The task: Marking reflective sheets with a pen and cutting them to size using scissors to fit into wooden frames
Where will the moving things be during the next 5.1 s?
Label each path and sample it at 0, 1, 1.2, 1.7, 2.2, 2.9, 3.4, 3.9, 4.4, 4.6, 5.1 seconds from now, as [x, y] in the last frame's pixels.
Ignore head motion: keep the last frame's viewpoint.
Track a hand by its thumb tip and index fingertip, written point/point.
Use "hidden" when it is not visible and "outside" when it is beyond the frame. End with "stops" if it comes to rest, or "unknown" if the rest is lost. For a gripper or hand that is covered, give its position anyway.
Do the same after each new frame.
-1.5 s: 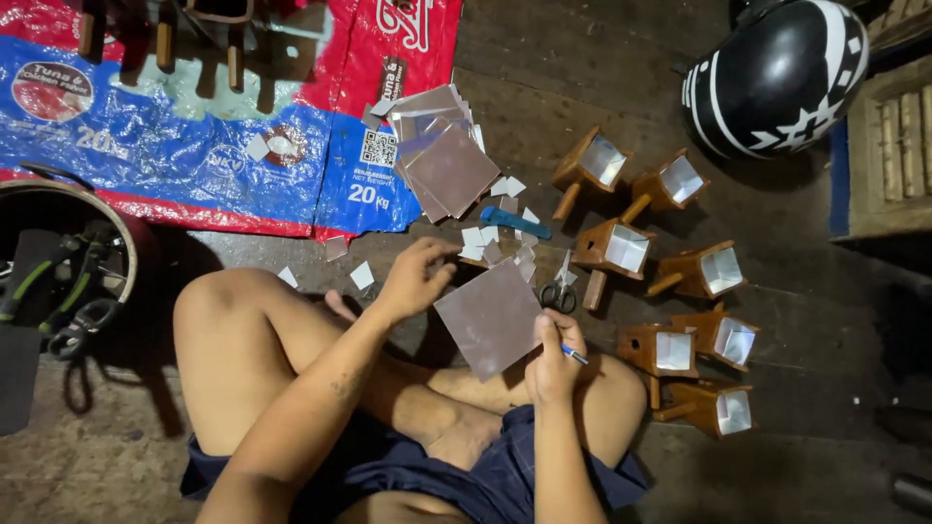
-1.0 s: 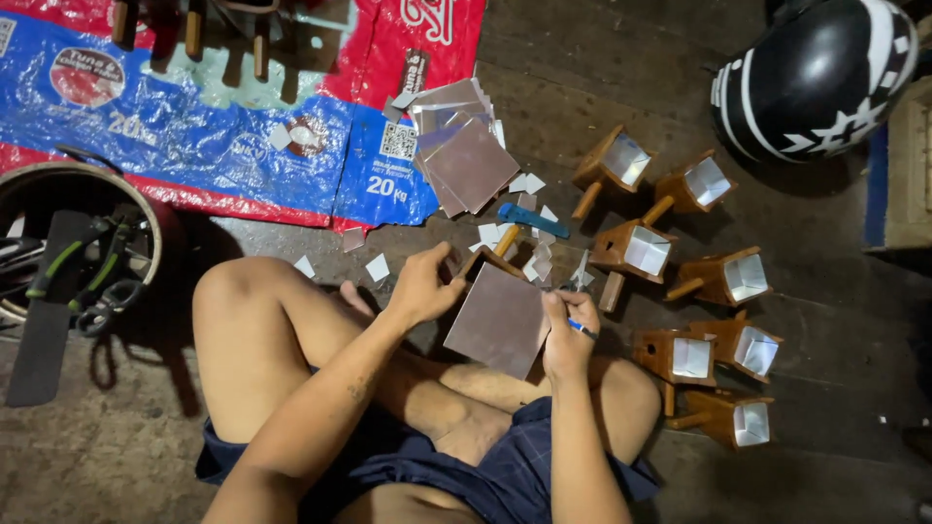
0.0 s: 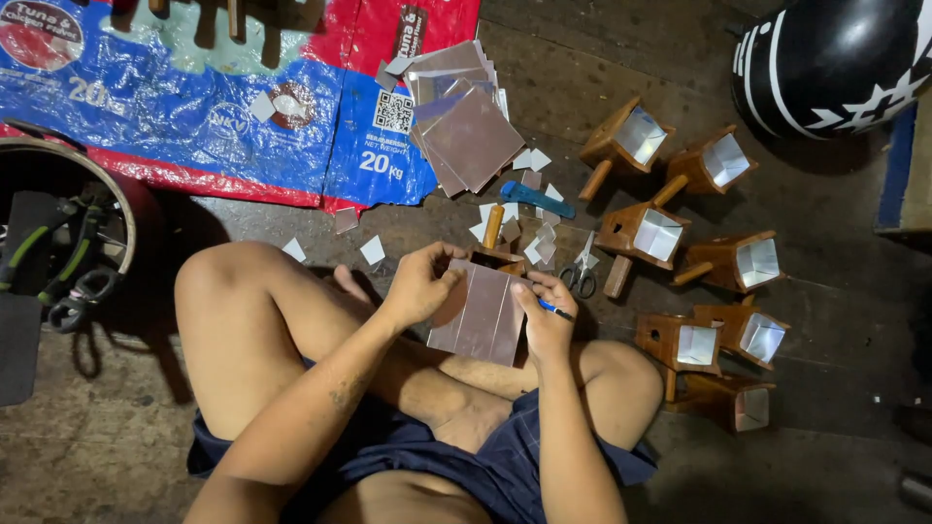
blue pen: [553, 309] [552, 307] [551, 306] [552, 307] [551, 306] [551, 306] [552, 305] [582, 307] [498, 284] stops
right hand: [513, 287]/[527, 275] [508, 286]/[516, 272] [510, 286]/[516, 272] [516, 284]/[516, 273] [517, 285]/[518, 276] [516, 284]/[518, 275] [516, 284]/[517, 274] [555, 276]/[556, 268] [480, 275]/[488, 275] stops

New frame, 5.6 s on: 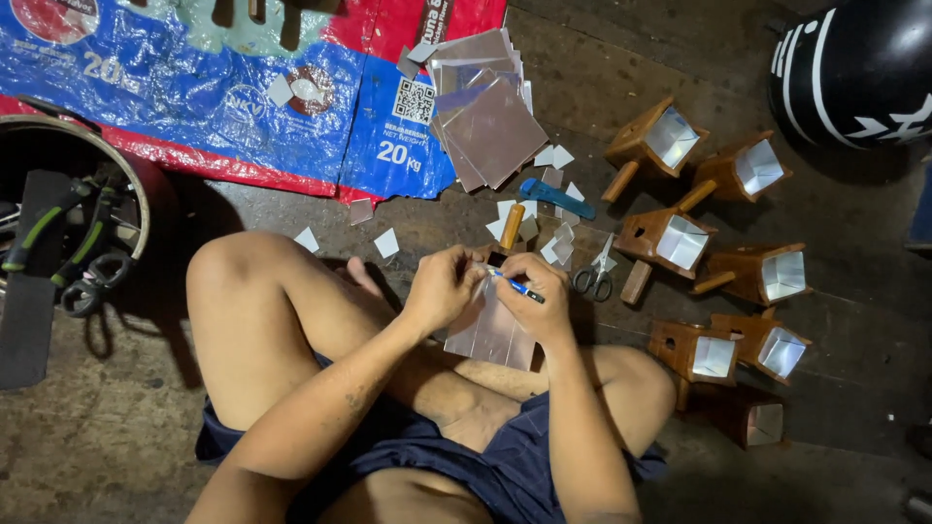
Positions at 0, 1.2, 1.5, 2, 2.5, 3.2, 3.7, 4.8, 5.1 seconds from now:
square reflective sheet: [491, 323] [497, 318] [497, 320] [497, 320] [523, 301] [544, 320] [521, 324] [497, 307] [496, 306]
blue pen: [520, 287] [565, 308] [564, 305] [565, 304] [594, 370] [628, 362] [610, 341] [574, 306] [573, 306]
wooden frame with handle: [499, 258] [499, 258] [499, 258] [499, 258] [499, 258] [499, 279] [505, 266] [510, 256] [510, 256]
right hand: [497, 278]/[505, 280] [539, 293]/[549, 298] [537, 294]/[548, 298] [535, 293]/[545, 297] [565, 337]/[576, 322] [613, 319]/[602, 317] [580, 305]/[573, 309] [539, 282]/[539, 275] [539, 281]/[540, 273]

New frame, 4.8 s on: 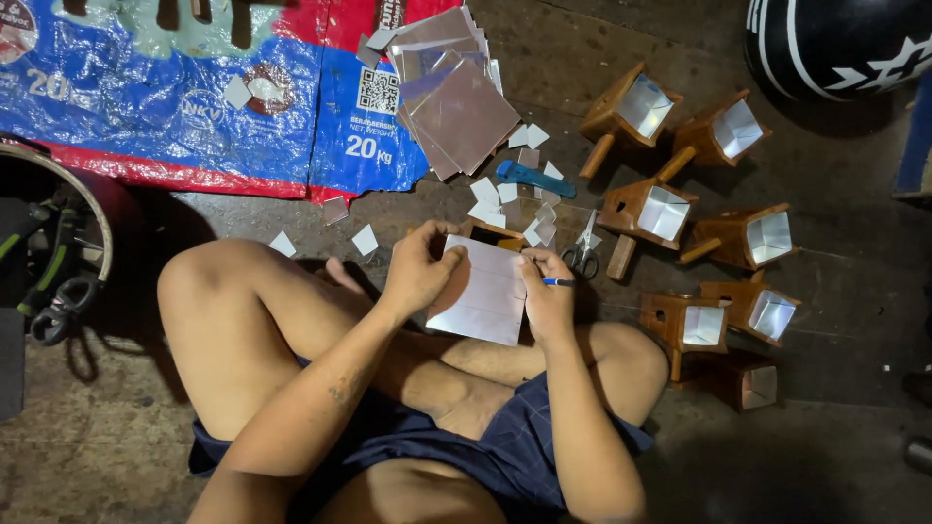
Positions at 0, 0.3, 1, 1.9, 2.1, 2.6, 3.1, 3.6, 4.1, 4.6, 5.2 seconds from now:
blue pen: [556, 282] [556, 282] [554, 284] [556, 284] [556, 283] [554, 285] [553, 286] [538, 288] [502, 262] stops
right hand: [520, 261]/[520, 255] [521, 260]/[520, 253] [521, 259]/[519, 254] [522, 259]/[517, 254] [523, 260]/[518, 255] [520, 259]/[517, 253] [520, 259]/[520, 254] [497, 266]/[515, 268] [481, 254]/[488, 254] stops

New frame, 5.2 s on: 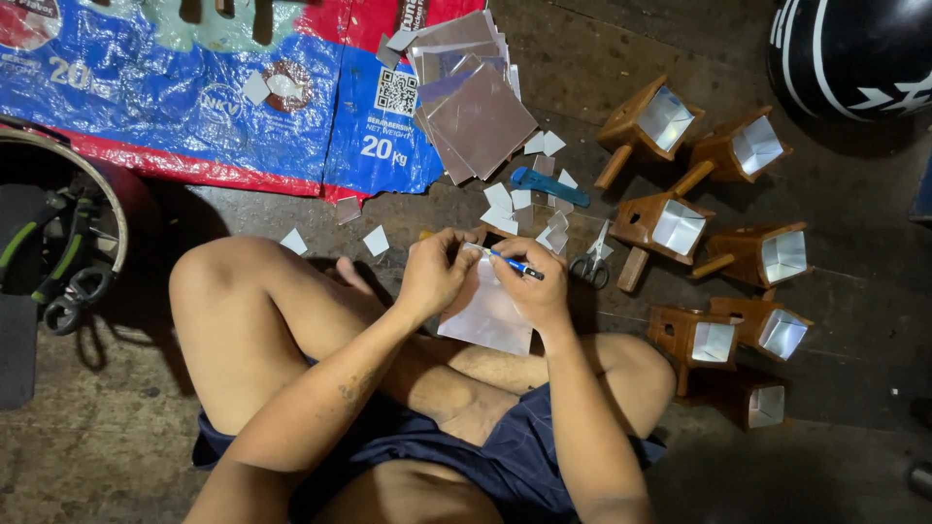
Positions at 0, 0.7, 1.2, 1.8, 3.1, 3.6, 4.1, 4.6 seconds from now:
square reflective sheet: [486, 304] [490, 297] [491, 298] [490, 297] [495, 286] [511, 245] [522, 272] [523, 341]
blue pen: [517, 265] [564, 283] [562, 281] [564, 280] hidden [517, 356] stops
left hand: [475, 253]/[474, 245] [474, 253]/[473, 243] [475, 252]/[473, 242] [475, 252]/[474, 241] [470, 245]/[467, 232] [450, 253]/[443, 223] [466, 331]/[453, 252] [481, 429]/[464, 330]
right hand: [490, 259]/[500, 259] [534, 269]/[546, 273] [533, 267]/[544, 271] [535, 267]/[545, 270] [547, 292]/[550, 273] [587, 266]/[594, 251] stops

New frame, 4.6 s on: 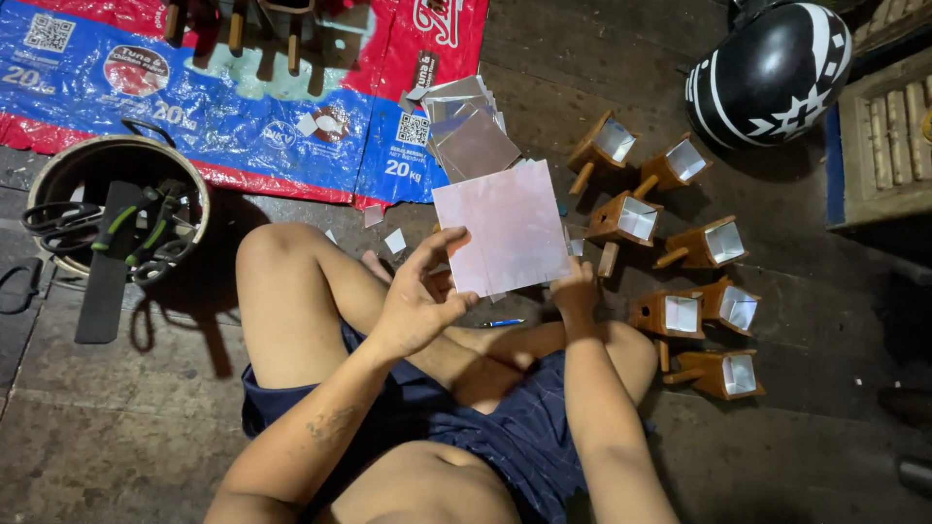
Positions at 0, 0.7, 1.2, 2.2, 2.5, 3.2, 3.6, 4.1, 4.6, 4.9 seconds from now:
square reflective sheet: [502, 229] [520, 250] [535, 260] [558, 279] [560, 285] [547, 265] [554, 268] [563, 274] stops
black-handled scissors: [574, 255] [547, 339] [521, 417] [497, 461] [498, 459] [515, 419] [530, 386] [538, 376] stops
left hand: [478, 302]/[463, 227] [484, 315]/[466, 223] [491, 323]/[478, 231] [496, 336]/[497, 238] [498, 339]/[498, 242] [497, 331]/[494, 236] [507, 334]/[501, 235] [511, 339]/[503, 235] [509, 339]/[502, 238] [517, 340]/[499, 233]
right hand: [562, 274]/[570, 262] [558, 274]/[566, 265] [526, 437]/[514, 411] [515, 481]/[488, 447] [511, 476]/[490, 447] [509, 436]/[506, 400] [522, 415]/[504, 352] [526, 418]/[501, 335] [524, 420]/[494, 341] [534, 423]/[498, 342]

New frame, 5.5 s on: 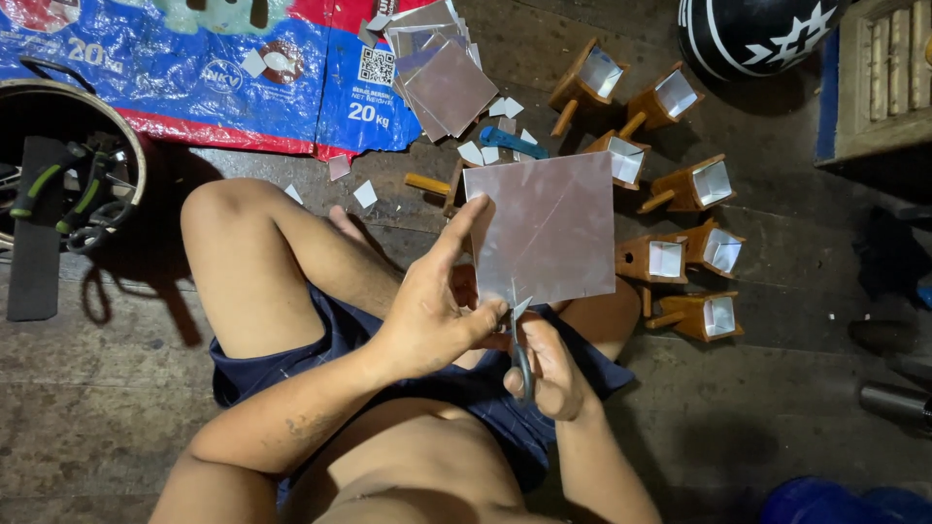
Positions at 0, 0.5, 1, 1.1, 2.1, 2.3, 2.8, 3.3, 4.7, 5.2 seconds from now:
square reflective sheet: [542, 229] [542, 228] [541, 221] [539, 221] [545, 224] [554, 232] [511, 195] [516, 199] [534, 195] [537, 188]
black-handled scissors: [520, 342] [520, 342] [519, 334] [519, 334] [519, 338] [515, 340] [518, 340] [520, 333] [531, 323] [531, 320]
left hand: [492, 306]/[477, 194] [496, 305]/[483, 195] [492, 304]/[481, 193] [494, 303]/[477, 188] [498, 312]/[485, 201] [496, 296]/[491, 206] [496, 266]/[486, 227] [502, 278]/[490, 229] [517, 283]/[503, 230] [519, 283]/[505, 226]
right hand: [505, 384]/[479, 316] [499, 376]/[482, 339] [492, 365]/[490, 352] [491, 365]/[490, 354] [493, 369]/[490, 344] [489, 374]/[484, 331] [497, 373]/[479, 320] [506, 359]/[482, 302] [505, 363]/[491, 322] [501, 363]/[496, 322]

